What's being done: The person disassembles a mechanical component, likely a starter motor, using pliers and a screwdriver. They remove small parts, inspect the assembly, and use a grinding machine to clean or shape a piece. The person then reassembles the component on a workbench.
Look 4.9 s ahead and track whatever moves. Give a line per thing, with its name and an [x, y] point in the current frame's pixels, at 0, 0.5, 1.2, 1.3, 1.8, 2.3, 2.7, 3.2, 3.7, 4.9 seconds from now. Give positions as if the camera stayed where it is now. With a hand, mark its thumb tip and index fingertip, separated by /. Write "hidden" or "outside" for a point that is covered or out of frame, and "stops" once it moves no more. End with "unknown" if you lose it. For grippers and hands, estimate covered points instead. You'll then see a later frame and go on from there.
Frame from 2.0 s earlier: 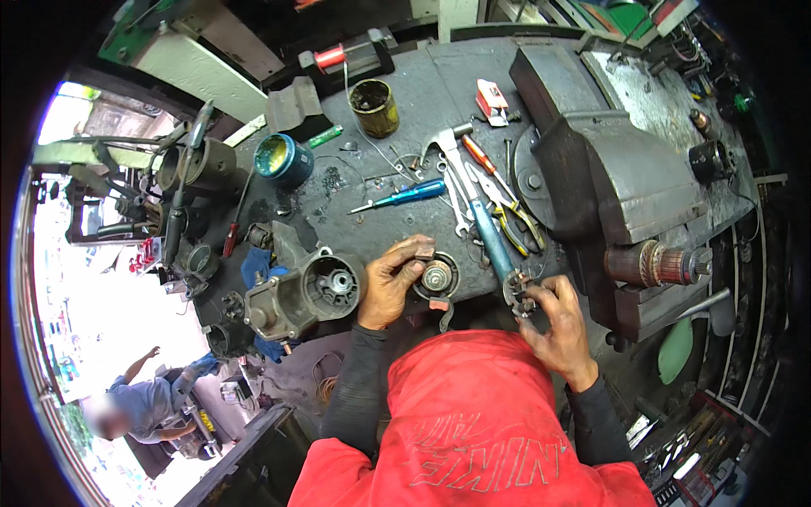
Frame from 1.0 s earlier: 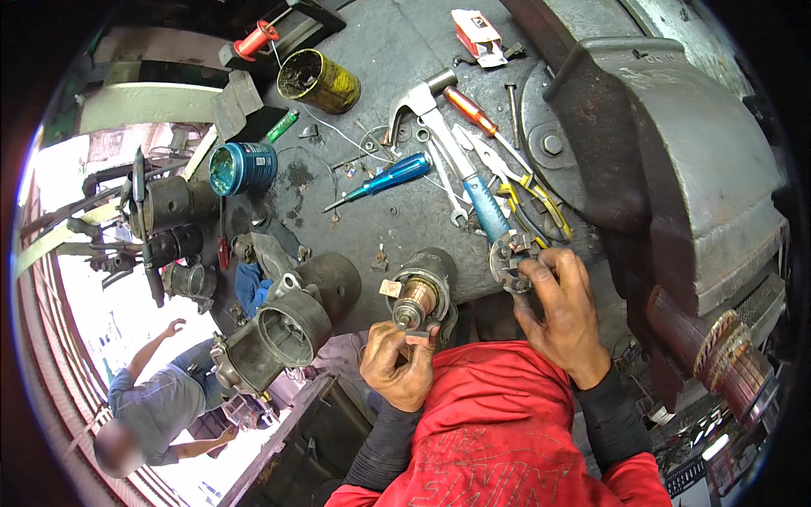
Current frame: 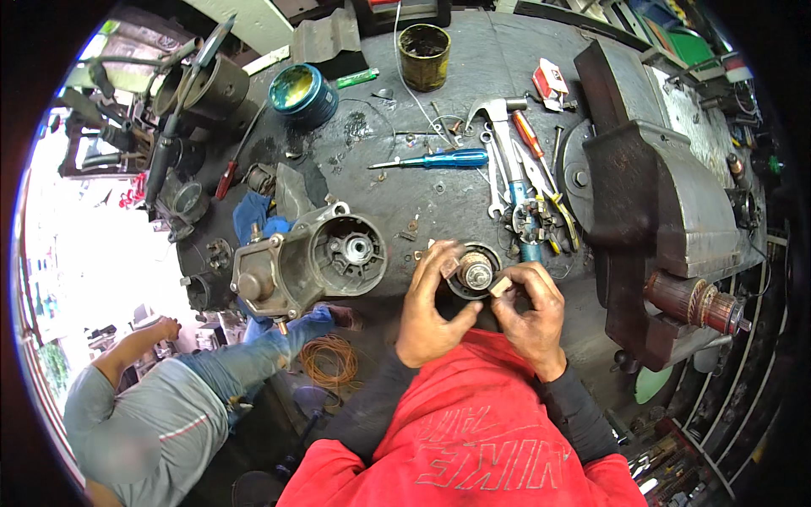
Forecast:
round metal brush holder plate: [527, 221] [527, 221] [525, 224] [533, 228] [456, 310] [444, 320] [455, 319] [483, 325] [508, 310] [550, 268]
left hand: [479, 302]/[455, 251] [457, 268]/[459, 256] [430, 302]/[411, 256] [423, 304]/[407, 263] [432, 309]/[465, 276] [401, 292]/[450, 285] [421, 256]/[474, 271] [429, 277]/[433, 264] [479, 293]/[474, 241] [459, 315]/[448, 300]
right hand: [498, 293]/[502, 279] [494, 286]/[501, 287] [532, 243]/[537, 220] [539, 248]/[546, 225] [487, 345]/[495, 306] [470, 300]/[483, 233] [526, 325]/[516, 292] [520, 329]/[501, 320] [542, 317]/[524, 305] [547, 295]/[549, 268]

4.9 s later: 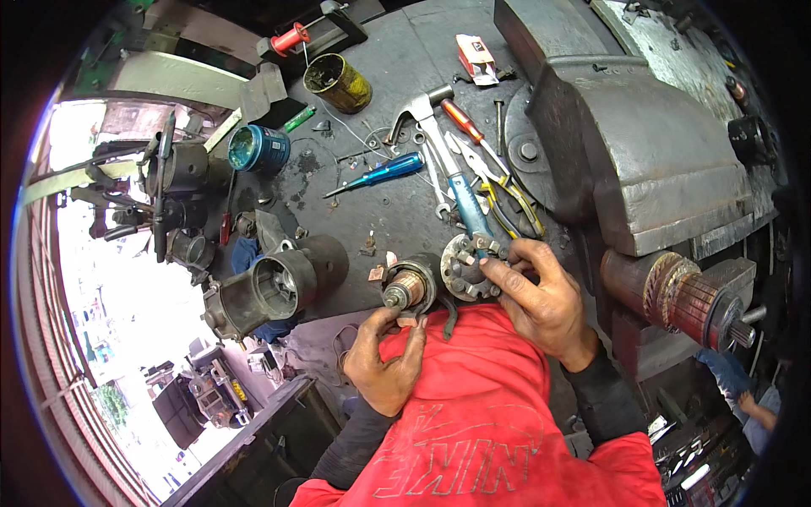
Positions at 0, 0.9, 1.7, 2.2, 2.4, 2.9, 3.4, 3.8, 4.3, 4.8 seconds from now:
round metal brush holder plate: [471, 267] [408, 295] [400, 287] [406, 287] [407, 293] [409, 292] [410, 284] stops
dark cylindrical motor body with armature: [412, 285] [393, 294] [401, 295] [408, 294] stops
left hand: [413, 323]/[392, 310] [403, 347]/[386, 328] [396, 298]/[388, 263] [398, 296]/[386, 261] [405, 308]/[382, 269] [408, 316]/[394, 282] [408, 303]/[387, 265] [401, 297]/[387, 272] [399, 295]/[385, 277] [395, 293]/[384, 278]
right hand: [503, 292]/[485, 265] [455, 307]/[417, 293] [437, 313]/[408, 302] [446, 305]/[427, 304] [450, 309]/[432, 310] [457, 318]/[434, 317] [456, 306]/[429, 306] [461, 297]/[426, 293] [458, 295]/[424, 294] [447, 297]/[428, 297]

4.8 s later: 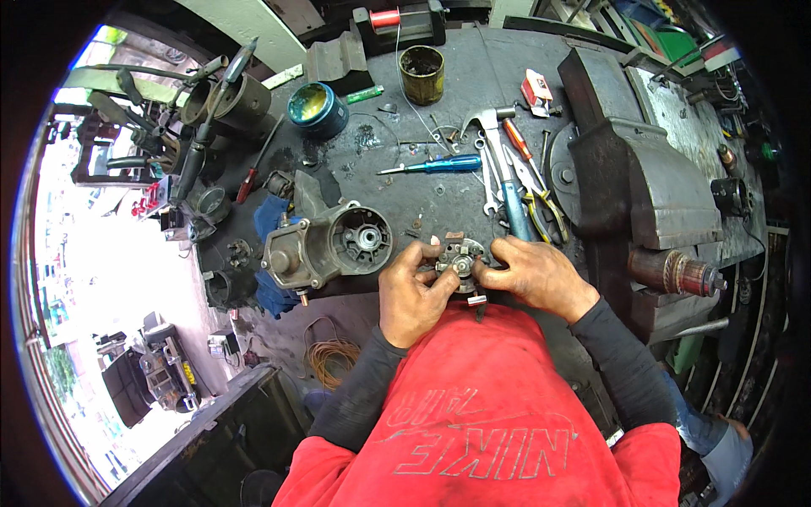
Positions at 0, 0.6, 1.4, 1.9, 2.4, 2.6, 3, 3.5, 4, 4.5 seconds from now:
round metal brush holder plate: [463, 262] [461, 261] [476, 261] [467, 259] [470, 270] [470, 270] [472, 268] [461, 257] [458, 240] [465, 228]
dark cylindrical motor body with armature: [465, 266] [464, 265] [476, 266] [466, 263] [477, 267] [478, 267] [481, 267] [464, 259] [469, 249] [475, 243]
left hand: [452, 270]/[440, 256] [451, 264]/[443, 245] [462, 266]/[453, 247] [456, 272]/[445, 243] [452, 284]/[487, 245] [450, 285]/[486, 245] [451, 288]/[487, 236] [454, 289]/[455, 234] [450, 266]/[452, 212] [462, 254]/[445, 199]
right hand: [499, 278]/[484, 276] [495, 280]/[484, 279] [507, 286]/[495, 279] [516, 279]/[482, 262] [478, 298]/[471, 289] [477, 301]/[469, 290] [471, 304]/[480, 284] [462, 286]/[480, 258] [449, 274]/[479, 218] [461, 268]/[483, 210]

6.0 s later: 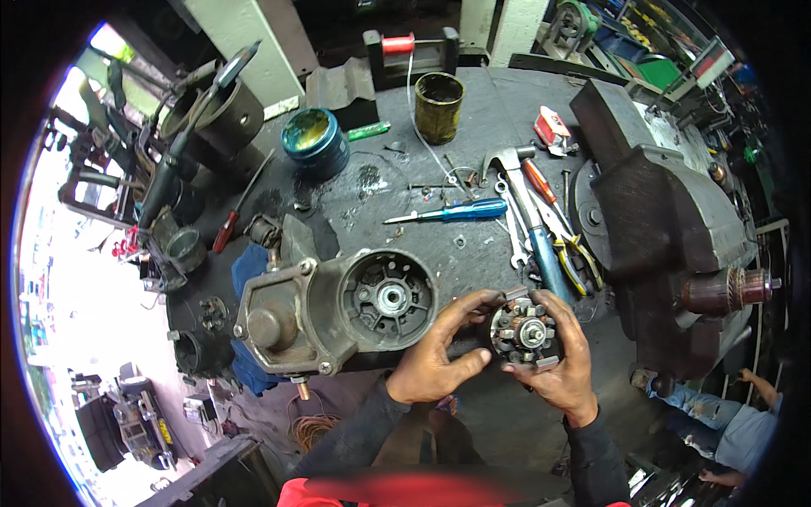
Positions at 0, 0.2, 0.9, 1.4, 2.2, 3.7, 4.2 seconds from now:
round metal brush holder plate: [523, 331] [531, 333] [543, 321] [509, 316] [488, 275] [511, 328] [511, 336]
dark cylindrical motor body with armature: [517, 331] [512, 334] [519, 322] [507, 325] [496, 297] [501, 328] [494, 327]
left hand: [495, 357]/[498, 301] [512, 372]/[507, 304] [525, 356]/[516, 294] [520, 361]/[492, 273] [484, 304]/[472, 254] [508, 373]/[488, 301] [481, 360]/[480, 303]
right hand: [502, 369]/[539, 296] [518, 374]/[549, 298] [532, 358]/[564, 291] [500, 354]/[533, 284] [477, 329]/[518, 253] [497, 373]/[528, 305] [521, 382]/[523, 306]

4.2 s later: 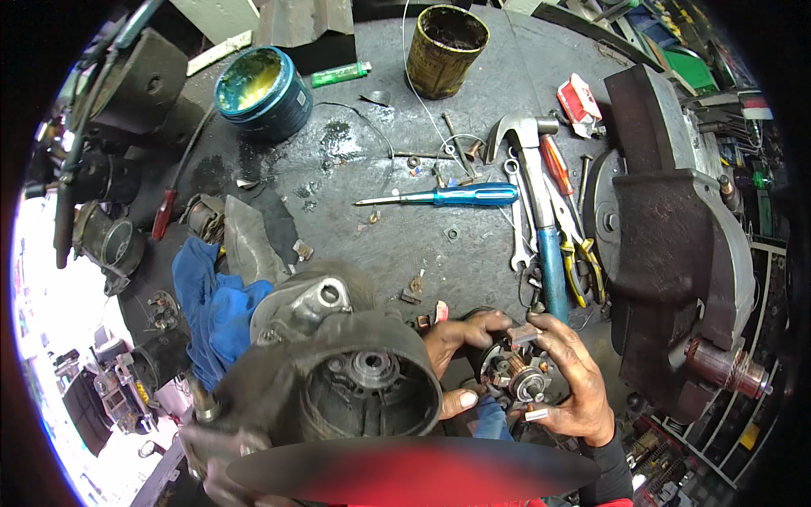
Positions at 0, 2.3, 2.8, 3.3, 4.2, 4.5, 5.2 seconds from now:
round metal brush holder plate: [517, 373] [584, 311] [594, 354] [606, 336] [555, 376] [547, 380] [553, 383]
dark cylindrical motor body with armature: [498, 359] [571, 317] [578, 357] [587, 342] [537, 378] [525, 378] [532, 380]
left hand: [482, 398]/[488, 334] [568, 353]/[559, 275] [575, 355]/[585, 308] [577, 364]/[595, 302] [540, 398]/[549, 337] [521, 400]/[531, 334] [532, 404]/[533, 353]
right hand: [517, 412]/[534, 338] [574, 345]/[591, 272] [580, 383]/[599, 323] [598, 372]/[615, 307] [548, 406]/[580, 361] [537, 405]/[573, 356] [541, 416]/[579, 344]

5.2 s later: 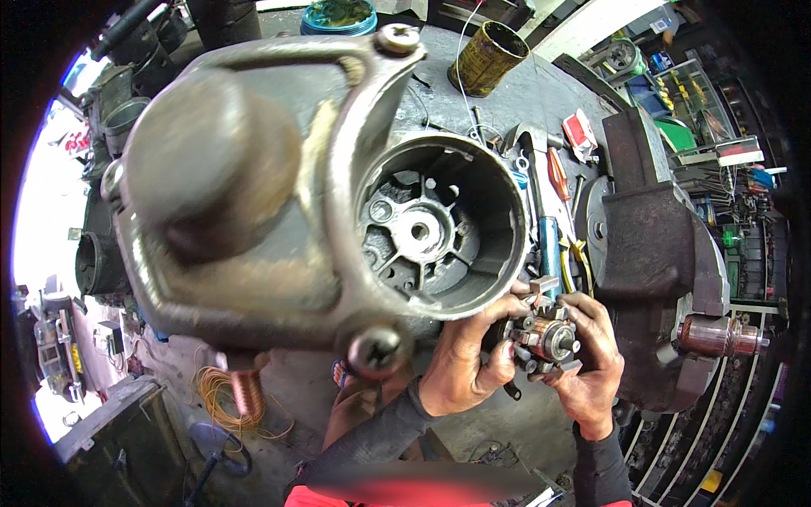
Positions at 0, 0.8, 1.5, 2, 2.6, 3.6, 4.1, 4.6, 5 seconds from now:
round metal brush holder plate: [540, 338] [517, 343] [534, 331] [554, 326] [500, 320] [474, 312] [479, 314] [479, 317] [497, 306]
dark cylindrical motor body with armature: [516, 336] [503, 342] [504, 331] [505, 328] [494, 324] [472, 315] [476, 318] [477, 321] [495, 312]
yellow-handled pliers: [572, 251] [572, 251] [572, 251] [572, 251] [572, 251] [572, 251] [572, 251] [553, 243] [678, 292]
left hand: [519, 356]/[517, 303] [495, 383]/[495, 306] [516, 374]/[513, 295] [521, 372]/[520, 291] [473, 362]/[486, 274] [476, 348]/[470, 268] [475, 349]/[474, 276] [481, 355]/[479, 274] [479, 352]/[458, 256]
right hand: [526, 380]/[562, 305] [511, 393]/[537, 316] [530, 368]/[552, 310] [537, 363]/[563, 305] [509, 353]/[523, 299] [465, 466]/[448, 472] [490, 178]/[486, 161] [538, 300]/[552, 280] [650, 307]/[663, 306]

